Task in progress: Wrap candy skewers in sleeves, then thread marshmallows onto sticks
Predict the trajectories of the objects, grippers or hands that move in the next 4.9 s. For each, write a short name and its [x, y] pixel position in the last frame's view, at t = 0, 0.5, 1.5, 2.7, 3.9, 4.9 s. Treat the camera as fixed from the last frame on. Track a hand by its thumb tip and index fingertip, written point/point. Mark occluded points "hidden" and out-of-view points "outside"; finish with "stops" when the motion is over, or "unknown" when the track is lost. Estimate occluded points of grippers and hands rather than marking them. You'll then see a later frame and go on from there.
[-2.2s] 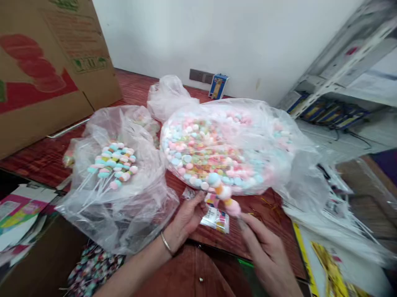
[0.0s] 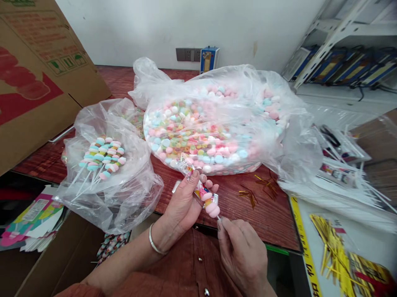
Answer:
pastel marshmallow skewer: [205, 198] [203, 196] [201, 190] [199, 177] [195, 189] [203, 181]
printed clear candy sleeve: [195, 181] [195, 183] [196, 180] [196, 173] [198, 192] [202, 179]
left hand: [198, 169]/[201, 173] [198, 169]/[201, 174] [201, 170]/[204, 178] [197, 170]/[209, 175] [193, 164]/[193, 173] [215, 184]/[219, 188]
right hand: [223, 225]/[218, 221] [219, 220]/[219, 237] [217, 216]/[213, 217] [217, 207]/[212, 212] [221, 214]/[220, 229] [217, 205]/[210, 211]

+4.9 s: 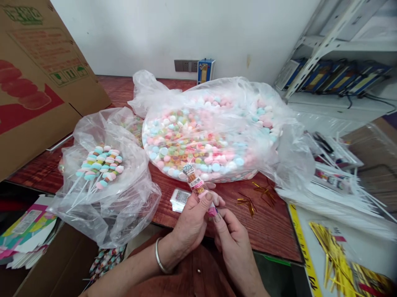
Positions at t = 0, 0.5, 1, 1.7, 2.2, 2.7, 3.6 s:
pastel marshmallow skewer: [200, 189] [210, 188] [213, 193] [216, 190] [232, 210] [236, 200] [237, 191]
printed clear candy sleeve: [200, 187] [209, 187] [212, 190] [215, 191] [232, 210] [236, 200] [236, 192]
gold twist tie: hidden hidden hidden [245, 203] hidden hidden [227, 207]
left hand: [213, 192]/[216, 197] [220, 198]/[229, 198] [224, 210]/[231, 206] [214, 203]/[215, 210] [212, 210]/[220, 214] [217, 206]/[224, 204] [224, 201]/[223, 202]
right hand: [215, 214]/[208, 220] [221, 207]/[218, 214] [224, 212]/[219, 219] [258, 208]/[256, 211] [257, 205]/[257, 214] [231, 213]/[230, 227] [228, 208]/[227, 214]

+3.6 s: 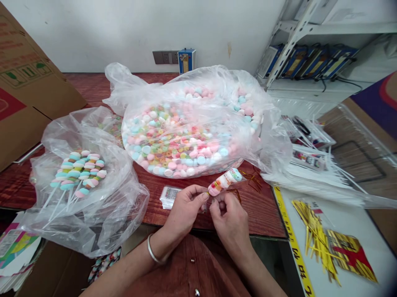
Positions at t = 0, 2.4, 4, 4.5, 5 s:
pastel marshmallow skewer: [223, 182] [33, 295] hidden hidden hidden
printed clear candy sleeve: [222, 183] [33, 295] hidden hidden hidden
left hand: [211, 194]/[210, 194] [67, 282]/[77, 258] [174, 181]/[178, 187] [177, 190]/[179, 192] unknown
right hand: [216, 199]/[215, 206] [200, 196]/[198, 195] [192, 205]/[193, 195] [194, 204]/[188, 197] [52, 196]/[56, 212]

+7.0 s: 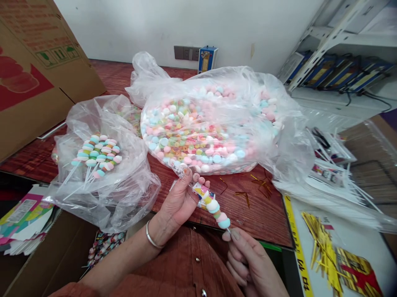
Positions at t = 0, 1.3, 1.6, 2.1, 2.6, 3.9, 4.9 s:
printed clear candy sleeve: [193, 183] [196, 189] [194, 185] [194, 184] [196, 188] [206, 182] [203, 185]
pastel marshmallow skewer: [212, 205] [204, 201] [203, 198] [198, 196] [198, 191] [207, 183] [204, 184]
left hand: [192, 168]/[193, 172] [194, 170]/[197, 175] [192, 167]/[195, 174] [193, 165]/[196, 172] [194, 168]/[199, 173] [214, 192]/[225, 194] [197, 190]/[198, 198]
right hand: [233, 230]/[222, 239] [221, 224]/[217, 232] [219, 223]/[215, 219] [212, 222]/[208, 226] [212, 211]/[209, 220] [215, 204]/[213, 212] [229, 183]/[222, 183]

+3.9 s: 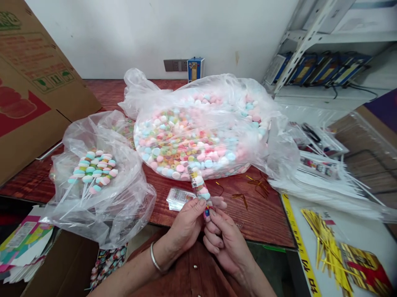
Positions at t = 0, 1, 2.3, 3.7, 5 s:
printed clear candy sleeve: [200, 188] [197, 191] [201, 185] [209, 181] [228, 223]
pastel marshmallow skewer: [201, 189] [198, 190] [201, 185] [209, 182] [230, 223]
gold twist tie: [221, 188] [217, 185] [203, 204] [204, 196] hidden
left hand: [207, 198]/[220, 198] [191, 197]/[193, 204] [202, 195]/[202, 204] [207, 193]/[206, 195] [208, 217]/[229, 217]
right hand: [210, 209]/[209, 218] [225, 186]/[219, 187] [210, 207]/[204, 200] [207, 195]/[209, 196] [218, 219]/[221, 229]

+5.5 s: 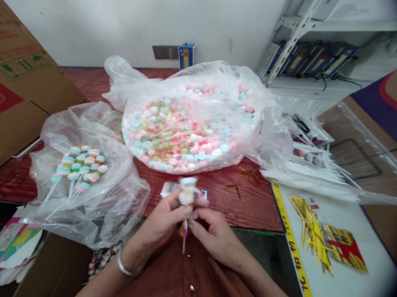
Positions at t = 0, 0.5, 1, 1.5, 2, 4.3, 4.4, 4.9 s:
printed clear candy sleeve: [176, 192] [176, 192] [183, 180] [174, 184] [173, 186] [145, 181] [145, 179] [160, 177]
pastel marshmallow skewer: hidden hidden hidden hidden hidden [161, 159] [191, 174] [211, 187]
left hand: [186, 207]/[192, 197] [113, 255]/[119, 248] [189, 184]/[190, 183] [184, 183]/[178, 188] [183, 182]/[178, 188] [164, 174]/[167, 178] [165, 173]/[165, 179] [175, 171]/[173, 177]
right hand: [192, 217]/[190, 225] [204, 191]/[200, 195] [205, 190]/[206, 177] [196, 190]/[200, 200] [194, 188]/[197, 198] [186, 186]/[176, 176] [219, 201]/[209, 188] [244, 224]/[236, 203]

